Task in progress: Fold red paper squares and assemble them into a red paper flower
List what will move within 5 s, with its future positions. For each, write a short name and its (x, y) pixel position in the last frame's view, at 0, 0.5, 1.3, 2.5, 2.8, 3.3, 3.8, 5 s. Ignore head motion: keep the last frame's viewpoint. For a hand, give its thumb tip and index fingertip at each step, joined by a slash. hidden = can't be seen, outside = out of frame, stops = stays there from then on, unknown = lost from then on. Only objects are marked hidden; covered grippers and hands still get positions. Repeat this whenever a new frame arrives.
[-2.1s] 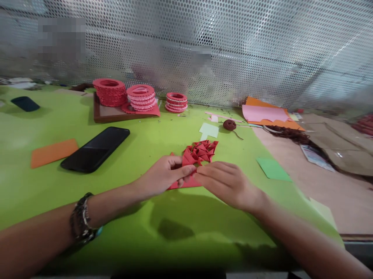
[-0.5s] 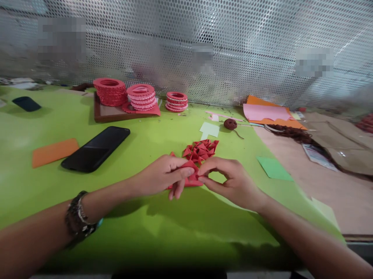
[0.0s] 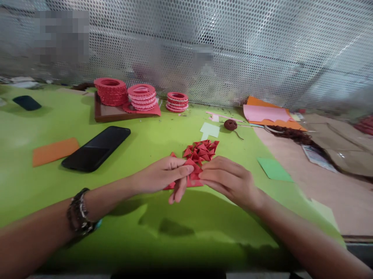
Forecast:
red folding paper: (194, 168) (194, 166) (196, 165) (194, 170) (195, 168) (198, 168) (203, 160) hidden
left hand: (195, 170)/(191, 184) (197, 170)/(198, 185) (204, 185)/(202, 169) (195, 167)/(198, 186) (197, 172)/(191, 187) (195, 171)/(192, 188) (198, 172)/(197, 171) (185, 149)/(187, 153)
right hand: (205, 183)/(198, 181) (204, 168)/(202, 170) (208, 166)/(203, 168) (201, 170)/(200, 178) (200, 173)/(198, 174) (201, 167)/(201, 170) (204, 162)/(205, 160) (191, 178)/(193, 183)

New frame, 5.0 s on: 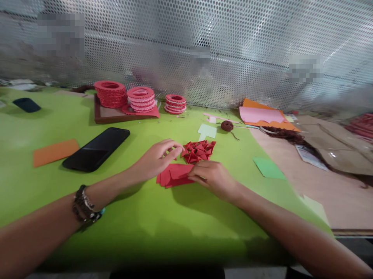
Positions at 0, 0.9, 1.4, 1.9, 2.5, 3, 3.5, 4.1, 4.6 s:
red folding paper: (181, 172) (183, 170) (189, 166) (193, 160) (193, 163) (191, 168) (192, 171) (194, 165) (194, 160)
left hand: (183, 148)/(185, 152) (186, 159)/(187, 165) (189, 174)/(187, 171) (191, 166)/(190, 170) (191, 161)/(190, 162) (191, 160)/(188, 162) (191, 162)/(189, 164) (192, 165)/(189, 170) (190, 160)/(187, 165)
right hand: (189, 176)/(191, 181) (190, 178)/(188, 182) (193, 165)/(196, 171) (189, 170)/(189, 154) (189, 168)/(184, 170) (193, 164)/(189, 171) (194, 161)/(193, 169) (194, 160)/(205, 175) (192, 164)/(200, 182)

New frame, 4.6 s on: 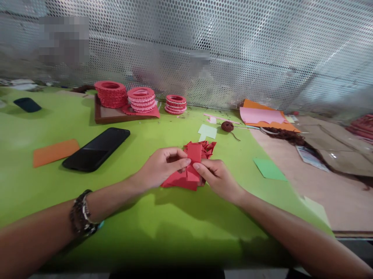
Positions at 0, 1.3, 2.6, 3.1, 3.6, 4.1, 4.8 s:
red folding paper: (194, 161) (196, 169) (196, 167) (196, 164) (197, 173) (199, 166) (189, 162)
left hand: (190, 161)/(187, 166) (190, 164)/(188, 178) (192, 164)/(194, 169) (191, 163)/(194, 165) (200, 171)/(203, 183) (199, 173)/(202, 166) (193, 165)/(193, 155)
right hand: (192, 165)/(200, 183) (200, 166)/(204, 174) (198, 162)/(200, 171) (199, 159)/(196, 162) (201, 164)/(196, 169) (195, 175)/(192, 153) (199, 168)/(197, 170)

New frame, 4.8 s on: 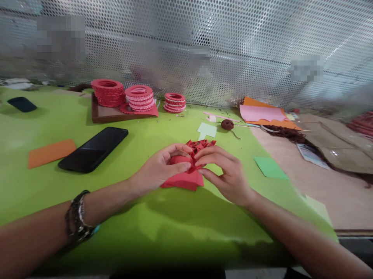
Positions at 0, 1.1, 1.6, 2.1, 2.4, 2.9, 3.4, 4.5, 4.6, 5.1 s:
red folding paper: (188, 162) (191, 156) (194, 165) (188, 169) (189, 170) (190, 171) (192, 169) (190, 164) (191, 163) (190, 159)
left hand: (192, 165)/(192, 155) (192, 161)/(190, 154) (190, 166)/(188, 176) (190, 163)/(192, 174) (191, 164)/(191, 173) (192, 167)/(191, 179) (190, 167)/(189, 178) (196, 170)/(196, 176) (192, 167)/(193, 172) (188, 164)/(188, 169)
right hand: (199, 168)/(196, 170) (195, 165)/(198, 167) (199, 163)/(199, 165) (201, 173)/(192, 175) (193, 184)/(191, 176) (191, 169)/(197, 177) (193, 170)/(196, 179) (194, 166)/(194, 168) (198, 162)/(195, 162) (204, 158)/(201, 158)

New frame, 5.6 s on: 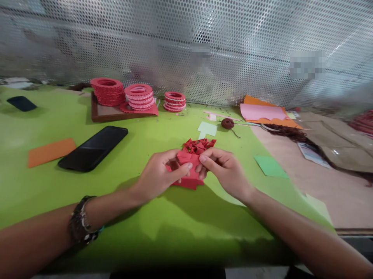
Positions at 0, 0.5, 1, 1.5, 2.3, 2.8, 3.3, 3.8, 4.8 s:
red folding paper: (189, 160) (187, 160) (185, 160) (185, 159) (188, 162) (189, 166) (190, 167) (191, 167) (192, 162)
left hand: (192, 166)/(190, 169) (192, 165)/(192, 169) (191, 164)/(191, 173) (193, 164)/(186, 176) (189, 158)/(188, 167) (190, 164)/(186, 175) (190, 160)/(186, 174) (192, 163)/(188, 176) (193, 167)/(197, 176)
right hand: (197, 157)/(198, 166) (198, 160)/(199, 158) (198, 165)/(198, 169) (202, 177)/(192, 177) (195, 172)/(196, 169) (195, 178)/(193, 176) (201, 175)/(195, 179) (197, 177)/(194, 178) (194, 167)/(194, 166)

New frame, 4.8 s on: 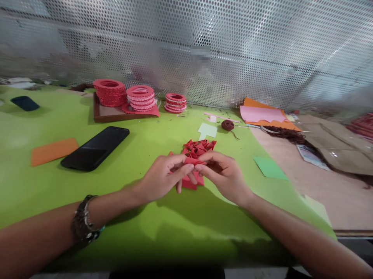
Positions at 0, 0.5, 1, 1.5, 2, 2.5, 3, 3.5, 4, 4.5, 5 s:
red folding paper: (193, 162) (191, 165) (193, 163) (194, 164) (206, 148) hidden hidden hidden hidden hidden hidden
red folding paper: hidden hidden hidden hidden (185, 173) (186, 161) (184, 170) (195, 171) (191, 175) (192, 171) (193, 172)
left hand: (195, 166)/(198, 175) (196, 165)/(203, 179) (197, 170)/(202, 179) (194, 171)/(190, 181) (184, 183)/(186, 171) (183, 152)/(182, 160) (189, 162)/(190, 170) (196, 174)/(189, 182) (195, 172)/(193, 175) (192, 167)/(190, 175) (193, 169)/(192, 174)
right hand: (195, 166)/(195, 166) (195, 173)/(193, 177) (196, 166)/(195, 164) (199, 161)/(197, 165) (211, 147)/(207, 148) (209, 158)/(199, 156) (199, 168)/(199, 172) (200, 160)/(201, 157) (199, 161)/(197, 157) (197, 161)/(196, 166) (196, 161)/(199, 175)

